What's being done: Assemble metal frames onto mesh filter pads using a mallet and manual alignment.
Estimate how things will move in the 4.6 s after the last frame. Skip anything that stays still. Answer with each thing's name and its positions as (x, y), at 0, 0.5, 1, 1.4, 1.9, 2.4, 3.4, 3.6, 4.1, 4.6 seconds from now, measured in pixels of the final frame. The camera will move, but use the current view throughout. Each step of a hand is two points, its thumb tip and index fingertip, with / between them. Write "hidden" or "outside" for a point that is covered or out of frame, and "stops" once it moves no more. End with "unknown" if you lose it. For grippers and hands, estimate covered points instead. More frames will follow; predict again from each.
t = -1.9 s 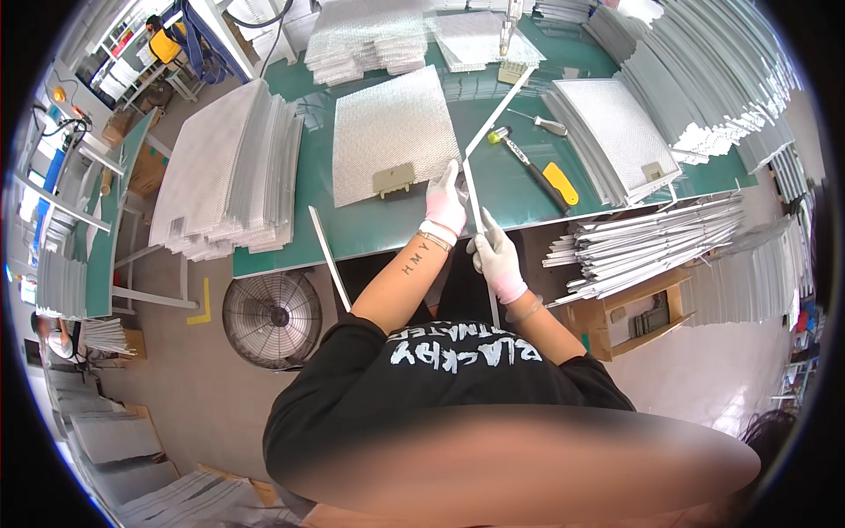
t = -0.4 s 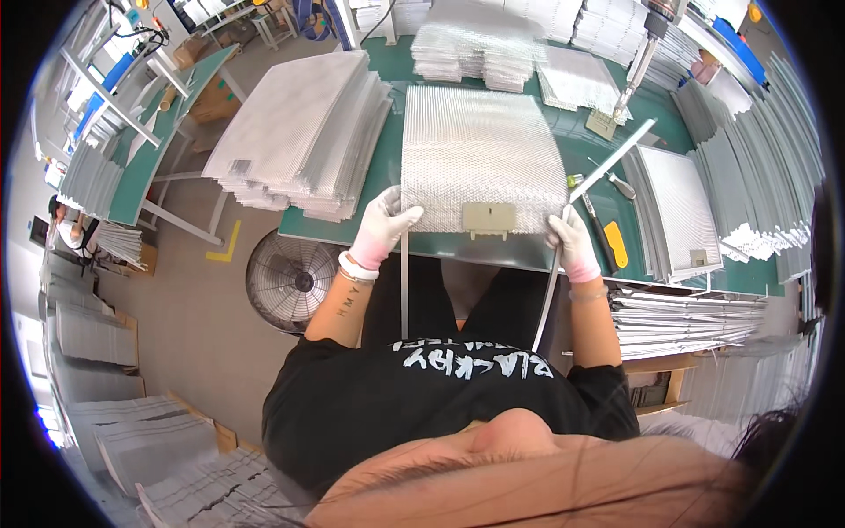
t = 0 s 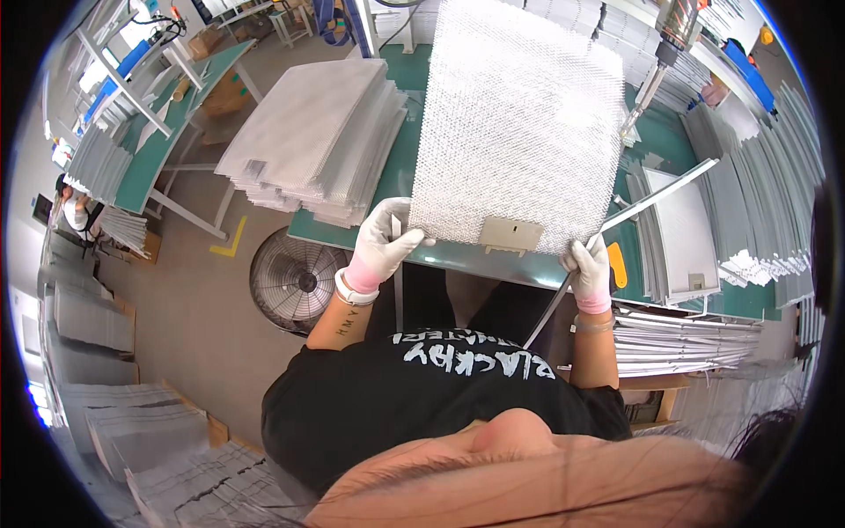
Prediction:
layered mesh filter pad with latch: (519, 129) (458, 99) (538, 15) (553, 28) (552, 39) (522, 123) (521, 180) (506, 258) (507, 282) (505, 167)
bent aluminium frame strip: (560, 293) (540, 256) (587, 196) (587, 200) (581, 204) (584, 209) (628, 177) (580, 220) (579, 239) (586, 189)
left hand: (421, 233)/(416, 197) (349, 207)/(344, 190) (407, 110)/(401, 97) (430, 121)/(425, 103) (433, 127)/(433, 103) (430, 155)/(427, 124) (433, 181)/(441, 176) (435, 250)/(461, 243) (436, 242)/(450, 231) (418, 142)/(411, 133)
right hand: (573, 239)/(575, 229) (537, 215)/(536, 189) (610, 133)/(616, 150) (613, 141)/(612, 139) (601, 155)/(606, 152) (595, 186)/(595, 169) (624, 186)/(617, 181) (632, 269)/(612, 260) (627, 272)/(609, 274) (609, 167)/(602, 160)

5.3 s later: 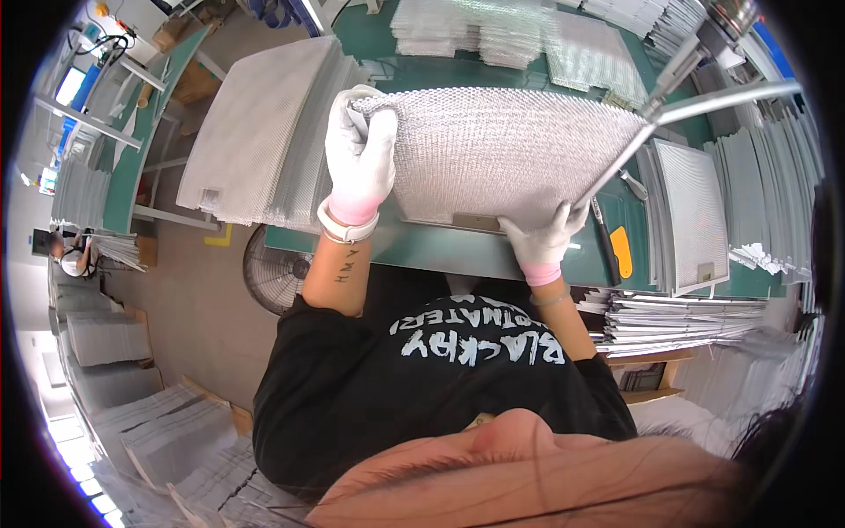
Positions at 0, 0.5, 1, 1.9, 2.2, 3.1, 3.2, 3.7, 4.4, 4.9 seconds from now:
layered mesh filter pad with latch: (495, 156) (496, 172) (488, 182) (463, 202) (458, 191) (451, 192) (450, 193) (538, 179) (469, 131) (468, 128)
bent aluminium frame strip: (610, 172) (589, 207) (590, 218) (575, 242) (568, 236) (558, 241) (557, 242) (613, 188) (478, 90) (478, 83)
mallet with black handle and yellow tip: (603, 235) (603, 235) (603, 235) (603, 235) (603, 235) (603, 235) (603, 235) (602, 230) (723, 264) (672, 241)
left hand: (388, 111)/(379, 98) (380, 130)/(376, 121) (374, 138)/(371, 124) (392, 144)/(336, 108) (394, 117)/(346, 93) (364, 118)/(341, 90) (370, 118)/(350, 90) (555, 114)/(598, 111) (604, 174)/(606, 153) (604, 177)/(601, 162)
right hand: (505, 223)/(574, 201) (618, 161)/(675, 150) (629, 178)/(635, 135) (523, 165)/(461, 123) (525, 151)/(453, 107) (514, 152)/(444, 115) (512, 152)/(448, 114) (602, 245)/(617, 228) (695, 296)/(717, 257) (661, 280)/(670, 237)

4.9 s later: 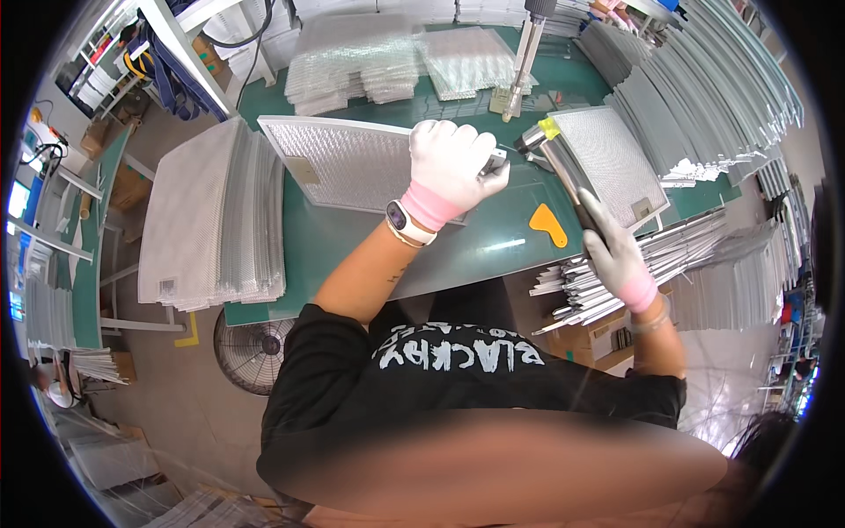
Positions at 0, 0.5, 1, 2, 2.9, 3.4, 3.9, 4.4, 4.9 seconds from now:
layered mesh filter pad with latch: (363, 165) (396, 198) (528, 199) (607, 160) (614, 165) stops
bent aluminium frame strip: (363, 124) (448, 285) (546, 121) (576, 173) (591, 177) stops
mallet with black handle and yellow tip: (570, 189) (521, 229) (513, 221) (492, 204) stops
fine grey notched mesh sheet: (189, 211) (189, 211) (189, 211) (189, 211) (375, 223) (386, 203) stops
coarse silver notched mesh sheet: (353, 50) (353, 50) (353, 50) (353, 50) (353, 46) (362, 36) (360, 33) (370, 38) (364, 157)
left hand: (497, 164)/(487, 151) (254, 175)/(299, 182) (349, 198)/(363, 152) (135, 238)/(126, 239) (378, 271)/(359, 238) (385, 242)/(366, 220) (382, 244)/(376, 224) (378, 241)/(376, 225) (314, 237)/(292, 209)
right hand: (589, 231)/(581, 190) (514, 204)/(524, 170) (611, 222)/(621, 207) (635, 193)/(655, 184) (417, 56)/(430, 47) (419, 33)/(419, 7) (420, 32)/(419, 15) (425, 28)/(426, 10) (466, 190)/(467, 147)

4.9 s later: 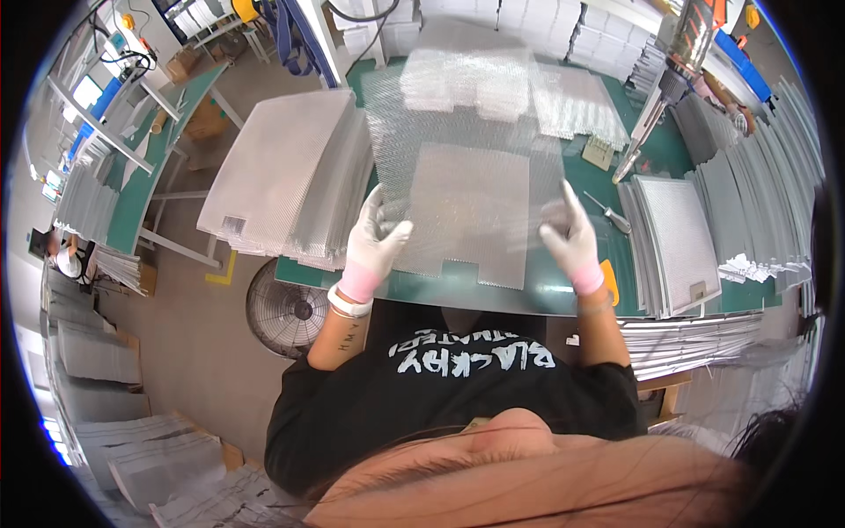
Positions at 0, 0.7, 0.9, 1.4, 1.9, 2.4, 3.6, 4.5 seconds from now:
coarse silver notched mesh sheet: (465, 165) (470, 204) (469, 204) (469, 210) (469, 218) (469, 218) (469, 218) hidden
coarse silver notched mesh sheet: (577, 103) (577, 103) (577, 103) (577, 103) (577, 103) (579, 81) (481, 191) (470, 215)
left hand: (396, 224)/(379, 192) (423, 233)/(404, 199) (422, 235)/(404, 203) (421, 237)/(401, 206) (421, 251)/(413, 217) (427, 256)/(415, 221) (440, 236)/(413, 192) (432, 243)/(415, 205)
right hand: (547, 225)/(558, 185) (510, 261)/(524, 232) (507, 266)/(519, 237) (507, 264)/(522, 236) (569, 167)/(576, 161) (574, 98)/(601, 102) (534, 253)/(570, 213) (514, 262)/(534, 233)

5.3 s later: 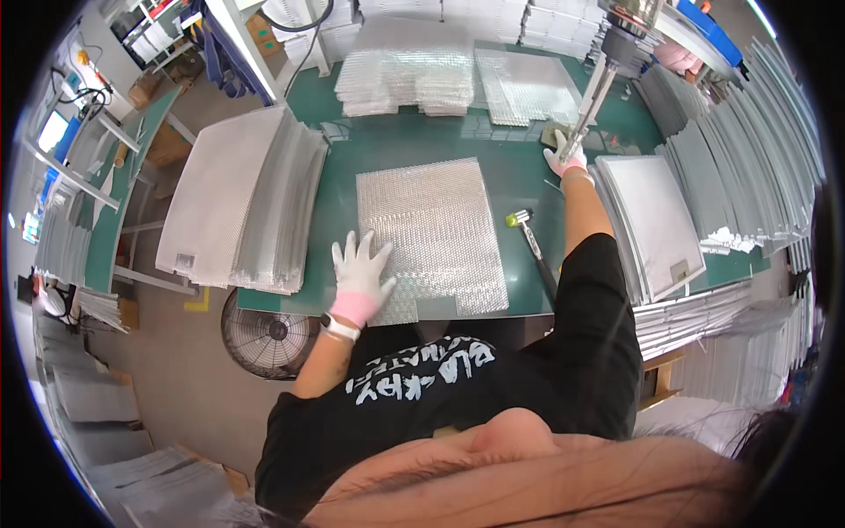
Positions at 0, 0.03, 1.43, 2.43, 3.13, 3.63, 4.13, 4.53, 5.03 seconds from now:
coarse silver notched mesh sheet: (429, 238) (429, 238) (429, 238) (429, 238) (429, 238) (439, 265) (434, 267) (447, 241) (447, 236)
olive-grey latch plate: (553, 136) (552, 135) (436, 337) (430, 336) (432, 328) (474, 342) (472, 340) (460, 306) (445, 293)
left hand: (389, 281)/(387, 245) (390, 285)/(386, 248) (410, 328)/(415, 330) (424, 332)/(431, 336) (422, 374)/(428, 367) (476, 325)/(488, 292) (469, 325)/(484, 297) (456, 286)/(475, 266) (483, 363)/(486, 356)
right hand: (550, 147)/(556, 134) (548, 147)/(555, 135) (448, 329)/(444, 339) (442, 329)/(437, 334) (446, 329)/(436, 331) (491, 326)/(478, 327) (482, 320)/(479, 318) (459, 338)/(457, 329) (570, 364)/(567, 358)

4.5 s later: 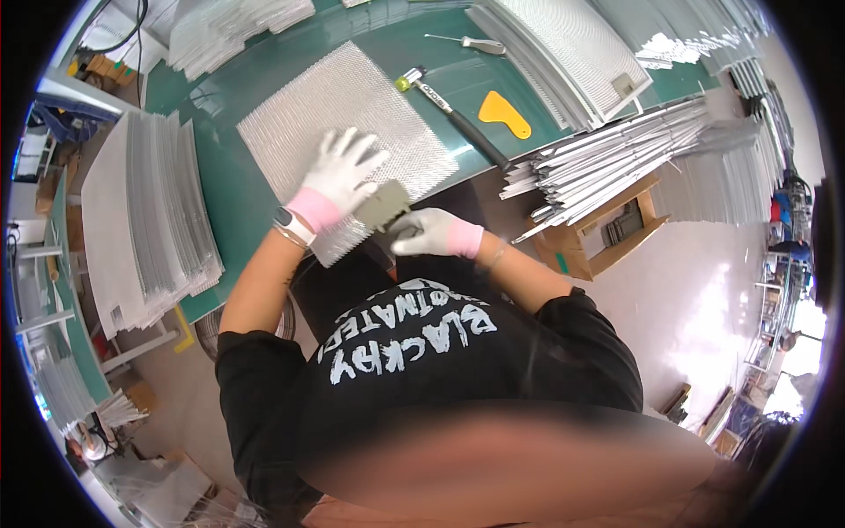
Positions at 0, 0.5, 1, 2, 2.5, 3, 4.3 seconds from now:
coarse silver notched mesh sheet: (343, 143) (329, 136) (329, 136) (329, 136) (321, 130) (318, 161) (267, 160)
olive-grey latch plate: (383, 205) (355, 197) (355, 197) (355, 197) (348, 188) (321, 228) (297, 195)
bent aluminium frame strip: hidden (584, 204) (529, 197) (440, 186) (427, 178) (420, 171) (420, 188)
left hand: (373, 185)/(385, 154) (441, 255)/(441, 246) (450, 218)/(479, 202) (295, 256)/(253, 240) (273, 137)/(259, 135) (386, 220)/(403, 208) (358, 152)/(376, 136)
right hand: (404, 239)/(401, 230) (542, 222)/(537, 217) (416, 265)/(402, 260) (425, 63)/(426, 67) (387, 121)/(396, 109) (412, 176)/(415, 150) (354, 131)/(355, 131)

